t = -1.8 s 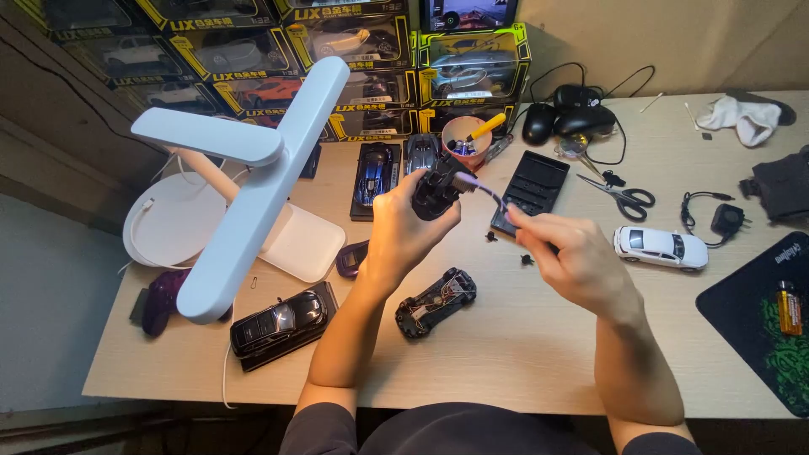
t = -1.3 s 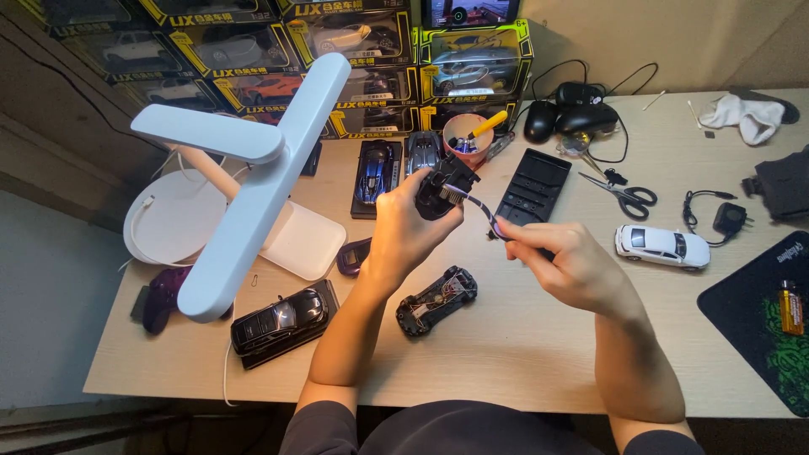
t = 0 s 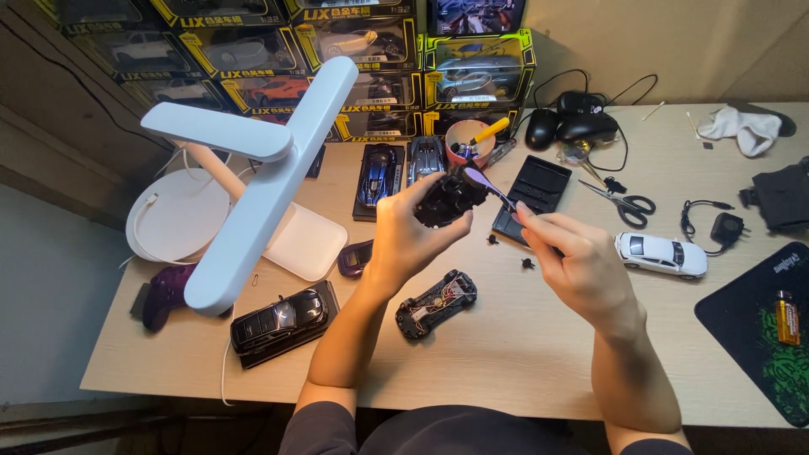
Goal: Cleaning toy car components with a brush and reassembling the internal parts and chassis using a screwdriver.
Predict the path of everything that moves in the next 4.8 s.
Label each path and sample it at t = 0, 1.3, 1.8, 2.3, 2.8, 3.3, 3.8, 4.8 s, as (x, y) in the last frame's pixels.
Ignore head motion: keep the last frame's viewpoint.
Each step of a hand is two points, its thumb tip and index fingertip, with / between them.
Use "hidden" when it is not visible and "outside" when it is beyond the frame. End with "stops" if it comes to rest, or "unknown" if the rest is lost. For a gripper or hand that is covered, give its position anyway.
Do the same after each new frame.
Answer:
purple toothbrush: (509, 205) (515, 203) (518, 198) (522, 205) (519, 211) (520, 207) (518, 209) (502, 231)
black toy car interior: (450, 198) (468, 202) (465, 203) (460, 191) (462, 193) (462, 193) (460, 192) (446, 175)
left hand: (476, 210)/(453, 176) (453, 170)/(487, 201) (449, 167)/(487, 194) (440, 164)/(484, 184) (444, 168)/(486, 193) (443, 166)/(486, 187) (442, 167)/(483, 187) (418, 163)/(464, 160)
right hand: (526, 228)/(509, 213) (532, 222)/(515, 222) (536, 218)/(519, 222) (539, 225)/(523, 216) (545, 230)/(527, 222) (542, 226)/(522, 218) (542, 228)/(525, 225) (528, 242)/(510, 241)

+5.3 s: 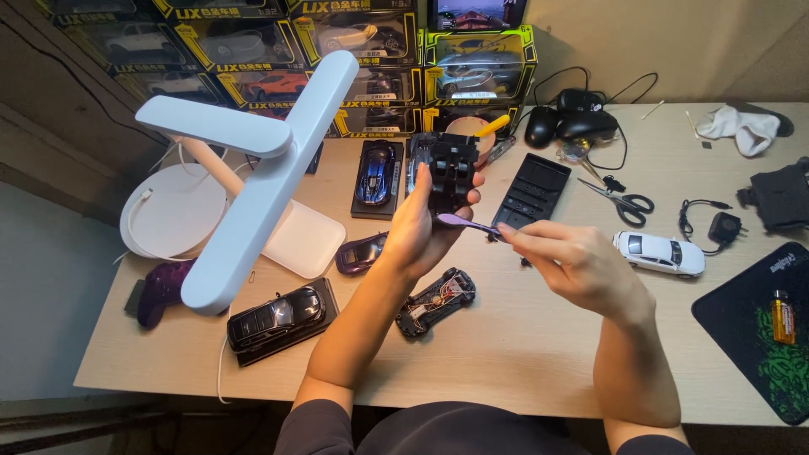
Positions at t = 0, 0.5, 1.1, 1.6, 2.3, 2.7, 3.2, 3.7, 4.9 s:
purple toothbrush: (494, 231) (523, 206) (551, 206) (546, 192) (579, 188) (561, 191) (549, 197) (528, 202) (552, 302)
black toy car interior: (450, 174) (465, 197) (464, 190) (467, 196) (464, 192) (464, 189) (473, 199) (450, 185) (437, 294)
left hand: (425, 160)/(471, 162) (439, 169)/(491, 187) (487, 219)/(454, 170) (490, 207)/(457, 177) (484, 210)/(446, 174) (482, 212)/(446, 171) (494, 212)/(462, 178) (474, 198)/(434, 169) (443, 312)/(423, 288)
right hand: (523, 244)/(504, 244) (547, 224)/(526, 217) (549, 225)/(540, 200) (546, 215)/(526, 200) (555, 220)/(551, 193) (559, 227)/(552, 202) (542, 228)/(525, 201) (539, 233)/(521, 208) (561, 327)/(557, 311)

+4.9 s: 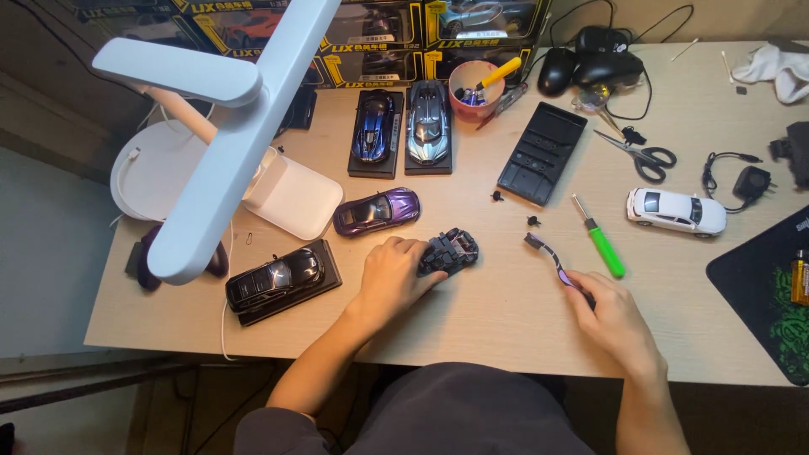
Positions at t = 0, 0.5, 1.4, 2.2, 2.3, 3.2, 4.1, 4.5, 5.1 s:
purple toothbrush: (561, 270) (563, 259) (587, 293) stops
black toy car interior: (439, 257) (447, 258) (452, 254) (465, 206) (470, 211) (476, 222) (475, 221) (467, 205) (465, 207)
black toy car chassis with wheels: (453, 253) (458, 251) (459, 250) (470, 201) (472, 207) (476, 220) (476, 218) (466, 207) (465, 207)
left hand: (445, 275)/(425, 250) (444, 280)/(432, 256) (453, 284)/(433, 246) (486, 240)/(457, 197) (470, 200)/(469, 200) (461, 231)/(473, 207) (466, 240)/(471, 205) (461, 227)/(461, 191) (463, 228)/(459, 188)
right hand: (568, 290)/(565, 274) (568, 278)/(566, 267) (483, 309)/(470, 289) (473, 194)/(468, 196) (477, 195)/(474, 196) (476, 203)/(474, 210) (481, 197)/(480, 200) (472, 229)/(475, 218) (473, 231)/(470, 215)

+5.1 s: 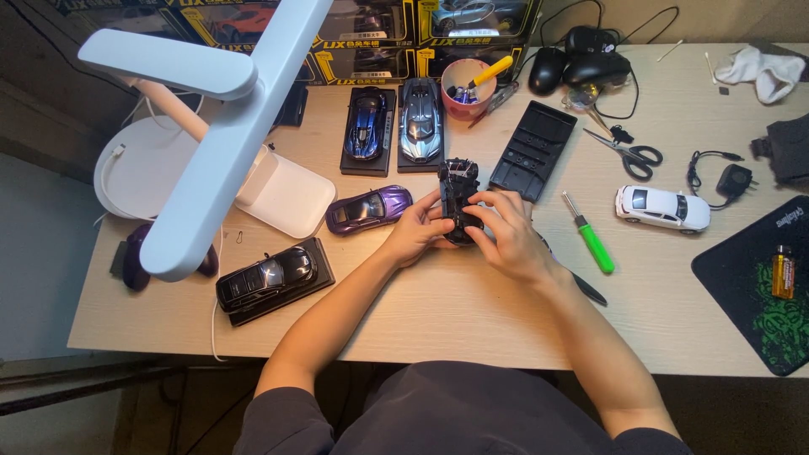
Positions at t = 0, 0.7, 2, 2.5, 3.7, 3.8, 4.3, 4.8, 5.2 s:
black toy car interior: (459, 203) (458, 204) (453, 203) (456, 204) (460, 204) (461, 203) (461, 214) (460, 228) (460, 229)
black toy car chassis with wheels: (459, 203) (458, 204) (453, 203) (456, 202) (460, 203) (461, 202) (461, 210) (460, 223) (460, 224)
left hand: (457, 224)/(452, 185) (460, 226)/(451, 184) (461, 221)/(448, 182) (460, 217)/(452, 183) (459, 234)/(456, 187) (459, 236)/(456, 187) (448, 204)/(458, 203) (454, 217)/(452, 221) (452, 216)/(451, 220)
right hand: (468, 227)/(465, 211) (473, 230)/(471, 214) (467, 224)/(463, 221) (464, 230)/(460, 226) (464, 231)/(464, 202) (464, 232)/(464, 203) (473, 208)/(468, 208) (463, 213)/(463, 222) (463, 215)/(462, 223)

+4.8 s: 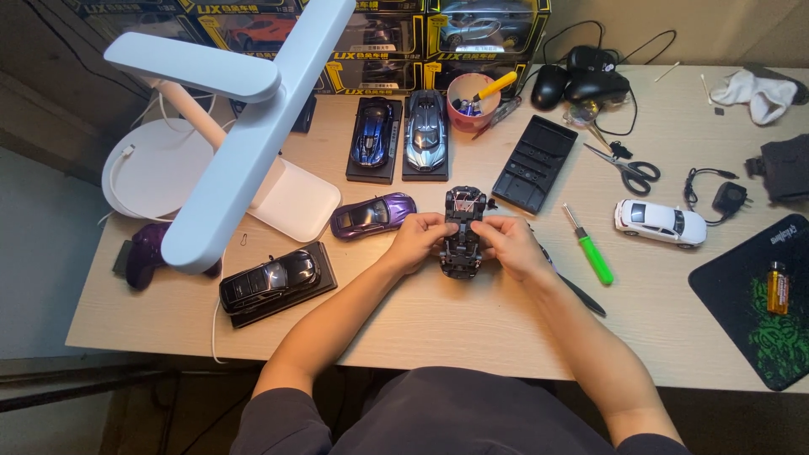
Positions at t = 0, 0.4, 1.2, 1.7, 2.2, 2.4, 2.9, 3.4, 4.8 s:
black toy car interior: (463, 238) (463, 238) (463, 239) (460, 239) (454, 236) (454, 237) (445, 250) hidden hidden
black toy car chassis with wheels: (463, 233) (463, 233) (463, 235) (460, 235) (455, 232) (455, 233) (448, 247) hidden (462, 245)
purple toy car body: (373, 216) (373, 216) (373, 216) (373, 216) (373, 216) (381, 214) (401, 207) (455, 230) (450, 237)
left hand: (457, 227)/(455, 230) (455, 225)/(454, 230) (458, 219)/(462, 227) (455, 221)/(456, 230) (421, 211)/(409, 196) (397, 239)/(374, 193) (415, 223)/(382, 205) (469, 249)/(433, 230) (466, 237)/(469, 246)
right hand: (466, 223)/(466, 231) (466, 225)/(465, 233) (469, 218)/(464, 228) (471, 220)/(464, 226) (470, 227)/(475, 223) (470, 228)/(475, 224) (461, 244)/(474, 253) (481, 266)/(487, 274) (483, 236)/(490, 192)

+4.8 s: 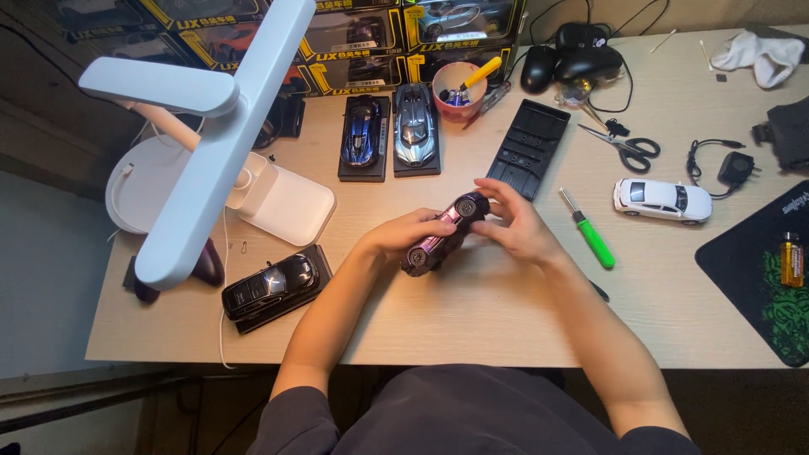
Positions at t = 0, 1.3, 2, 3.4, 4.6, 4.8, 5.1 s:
black toy car chassis with wheels: (454, 239) (423, 228) stops
left hand: (455, 231)/(460, 239) (425, 228)/(439, 212) (401, 199)/(439, 205) stops
right hand: (475, 228)/(479, 183) (536, 174)/(535, 168) (508, 169)/(509, 168) (500, 167)/(502, 168) (493, 165)/(495, 167) stops

